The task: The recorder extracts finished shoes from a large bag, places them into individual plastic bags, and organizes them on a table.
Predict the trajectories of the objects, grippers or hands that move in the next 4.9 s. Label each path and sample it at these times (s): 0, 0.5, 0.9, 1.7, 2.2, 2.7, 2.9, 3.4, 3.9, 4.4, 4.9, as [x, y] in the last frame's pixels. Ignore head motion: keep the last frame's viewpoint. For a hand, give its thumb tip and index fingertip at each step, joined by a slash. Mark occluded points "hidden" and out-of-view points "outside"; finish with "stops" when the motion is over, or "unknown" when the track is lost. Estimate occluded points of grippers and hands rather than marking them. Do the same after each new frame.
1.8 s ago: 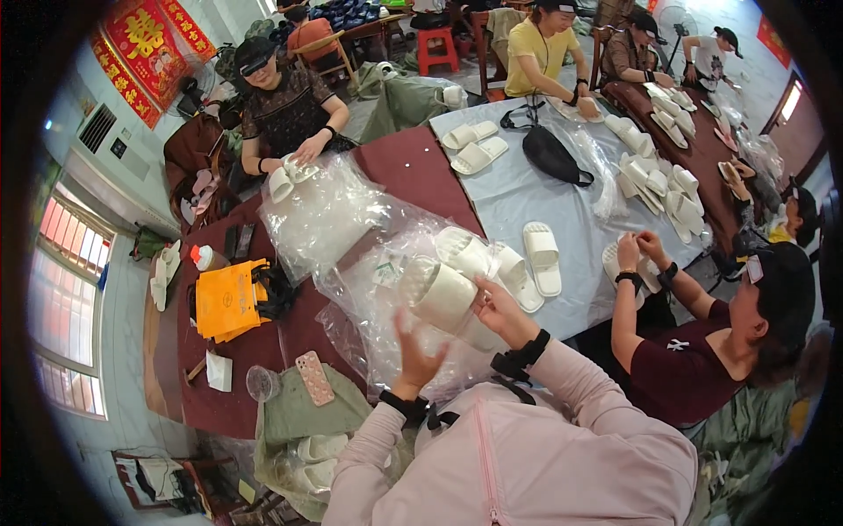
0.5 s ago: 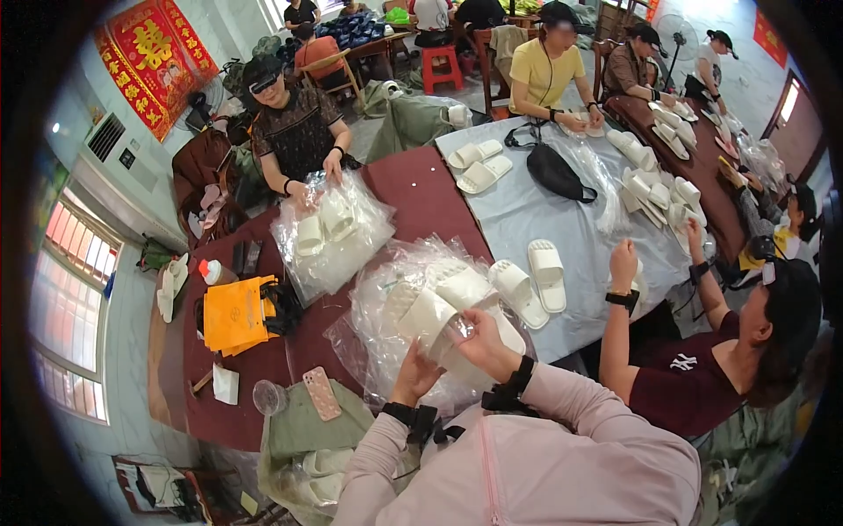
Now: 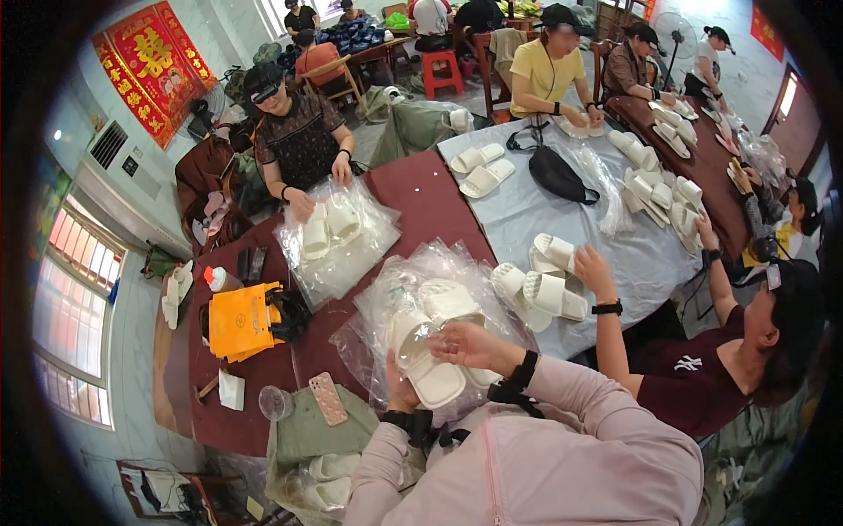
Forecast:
pair of white slippers: [435, 339] [425, 338] [421, 336] [426, 331] [434, 337] [436, 330] [438, 326] [425, 306] [346, 311] [309, 443] [350, 481]
clear plastic bag: [428, 322] [422, 322] [419, 320] [423, 319] [426, 315] [432, 310] [431, 310] [420, 300] [338, 321] [311, 445] [348, 482]
left hand: [391, 349]/[420, 339] [375, 352]/[405, 339] [384, 342]/[412, 326] [388, 342]/[425, 329] [391, 348]/[429, 336] [394, 339]/[416, 327] [398, 336]/[418, 324] [397, 333]/[434, 355] [305, 371]/[316, 364] [279, 472]/[293, 472] [394, 510]/[399, 510]
right hand: [447, 325]/[440, 330] [441, 326]/[436, 336] [449, 316]/[445, 318] [459, 322]/[467, 307] [464, 318]/[456, 311] [465, 313]/[460, 314] [470, 307]/[464, 310] [482, 272]/[474, 280] [428, 362]/[409, 332] [450, 352]/[443, 352] [457, 343]/[451, 345]

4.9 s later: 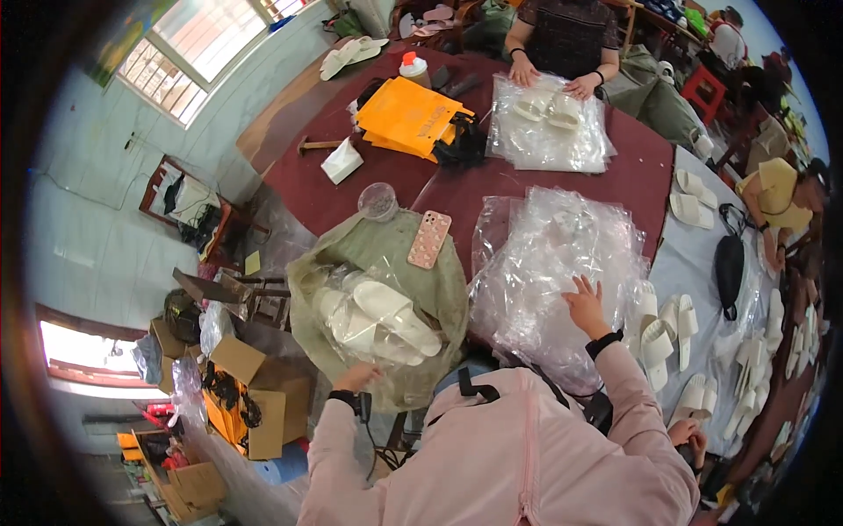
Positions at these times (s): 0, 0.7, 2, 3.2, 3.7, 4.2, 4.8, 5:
bundle of white labels with green band: hidden [572, 222] [572, 222] [569, 217] [524, 210] [539, 199] [564, 224] [557, 217]
left hand: [378, 368]/[379, 370] [493, 304]/[502, 279] [561, 296]/[585, 259] [556, 235]/[566, 209] [520, 217]/[512, 195] [530, 215]/[526, 185] [547, 237]/[563, 214] [542, 237]/[555, 212]
right hand: [570, 301]/[564, 298] [578, 320]/[575, 320] [587, 330]/[588, 321] [602, 328]/[611, 308] [615, 331]/[622, 311] [601, 296]/[602, 275] [592, 297]/[595, 274] [584, 304]/[592, 278]

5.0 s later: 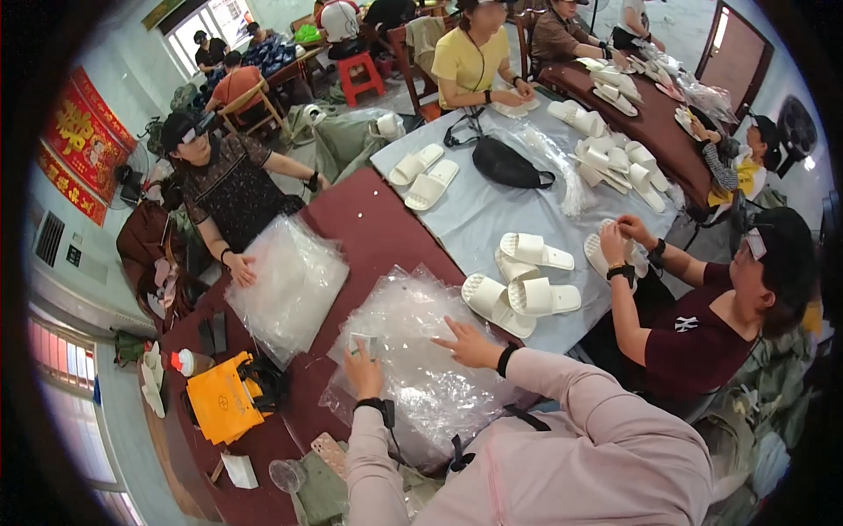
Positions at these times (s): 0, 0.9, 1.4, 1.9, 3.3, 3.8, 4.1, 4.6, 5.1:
pair of white slippers: [540, 275] [540, 275] [540, 275] [536, 269] [532, 402] [536, 374] [530, 355] [540, 376] [535, 373]
left hand: [376, 362]/[359, 340] [476, 415]/[471, 386] [485, 413]/[472, 380] [489, 416]/[475, 387] [451, 374]/[448, 354] [469, 378]/[465, 356] [476, 380]/[469, 358] [466, 370]/[453, 351] [475, 379]/[467, 359]
right hand: [456, 355]/[434, 339] [496, 365]/[487, 342] [527, 291]/[546, 276] [520, 268]/[533, 252] [521, 392]/[520, 389] [520, 361]/[523, 359] [532, 332]/[520, 334] [533, 353]/[530, 356] [522, 351]/[519, 357]

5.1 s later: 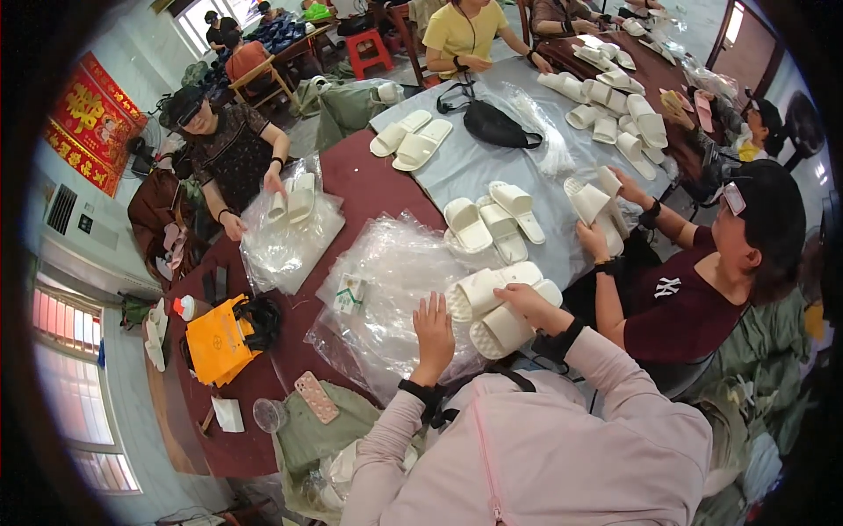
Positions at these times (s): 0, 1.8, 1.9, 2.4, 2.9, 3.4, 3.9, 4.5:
pair of white slippers: [503, 309] [485, 300] [485, 300] [467, 288] [469, 269] [447, 247] [424, 259] [423, 261]
clear plastic bag: [398, 296] [396, 289] [397, 288] [399, 285] [402, 271] [393, 235] [396, 238] [399, 245]
left hand: [448, 317]/[442, 296] [439, 313]/[436, 315] [440, 314]/[438, 315] [447, 305]/[445, 305] [467, 293]/[466, 295] [450, 308]/[444, 298] [414, 306]/[388, 287] [409, 310]/[415, 306]
right hand: [495, 292]/[494, 299] [486, 283]/[477, 288] [484, 282]/[475, 288] [473, 275]/[459, 285] [484, 267]/[463, 275] [465, 258]/[447, 256] [450, 257]/[429, 256] [443, 255]/[426, 254]

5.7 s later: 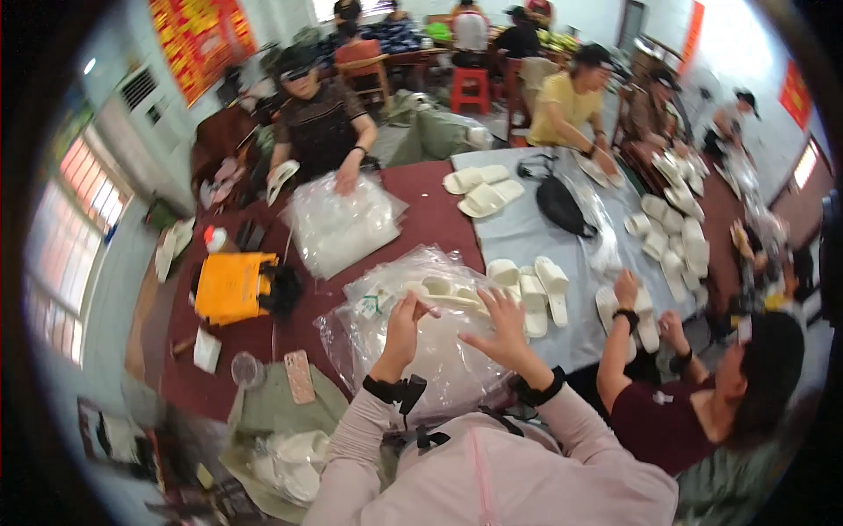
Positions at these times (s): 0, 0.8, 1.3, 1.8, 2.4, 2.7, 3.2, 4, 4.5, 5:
pair of white slippers: [445, 296] [404, 356] [326, 373] [291, 444] [278, 484] [306, 467] [290, 461] stops
clear plastic bag: [435, 300] [403, 357] [325, 369] [288, 440] [274, 483] [303, 467] [288, 459] stops
large green woven sack: [283, 447] [283, 447] [283, 447] [302, 458] [291, 480] [287, 471] [289, 468] [287, 433] stops
left hand: [412, 290]/[430, 303] [366, 416]/[356, 410] [324, 477]/[302, 485] [341, 485]/[335, 501] outside outside outside [326, 398]/[290, 400] [298, 392]/[298, 391] [432, 382]/[436, 369]
right hand: [462, 338]/[481, 292] [458, 317]/[443, 313] [358, 339]/[349, 332] [294, 417]/[293, 412] [267, 463]/[268, 463] [301, 507]/[298, 495] [353, 362]/[338, 340] [449, 378]/[461, 344] [433, 395]/[424, 362] [446, 318]/[439, 324]

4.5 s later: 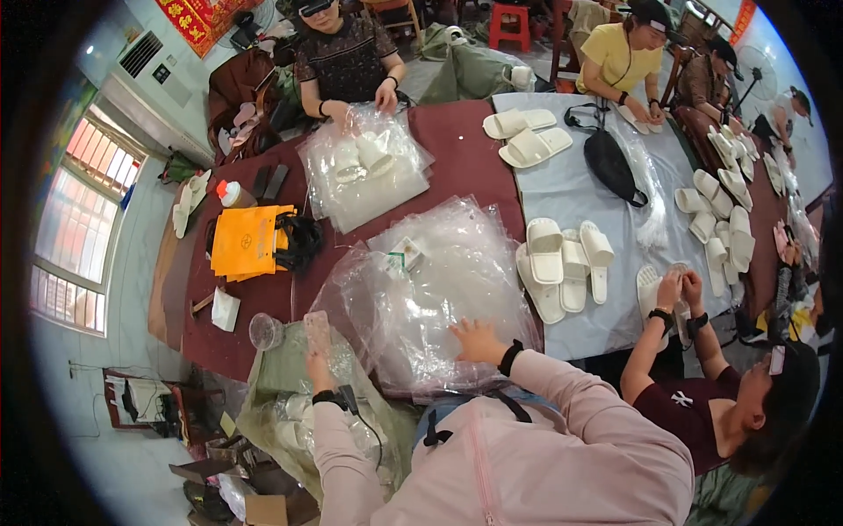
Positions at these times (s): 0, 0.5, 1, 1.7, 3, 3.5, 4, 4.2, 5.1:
pair of white slippers: [661, 297] [661, 297] [661, 297] [661, 297] [661, 297] [543, 225] [551, 223] [545, 204] [496, 265]
left hand: [322, 349]/[322, 347] [461, 354]/[466, 340] [467, 393]/[471, 386] [412, 274]/[399, 250] [459, 346]/[460, 318] [465, 376]/[477, 346] [468, 372]/[482, 344] [463, 368]/[476, 342] [467, 369]/[475, 350]
right hand: [460, 361]/[454, 325] [482, 283]/[474, 285] [505, 290]/[508, 279] [515, 307]/[515, 298] [500, 311]/[511, 292] [533, 252]/[547, 234] [568, 235]/[581, 226] [562, 230]/[560, 221] [533, 306]/[532, 293]

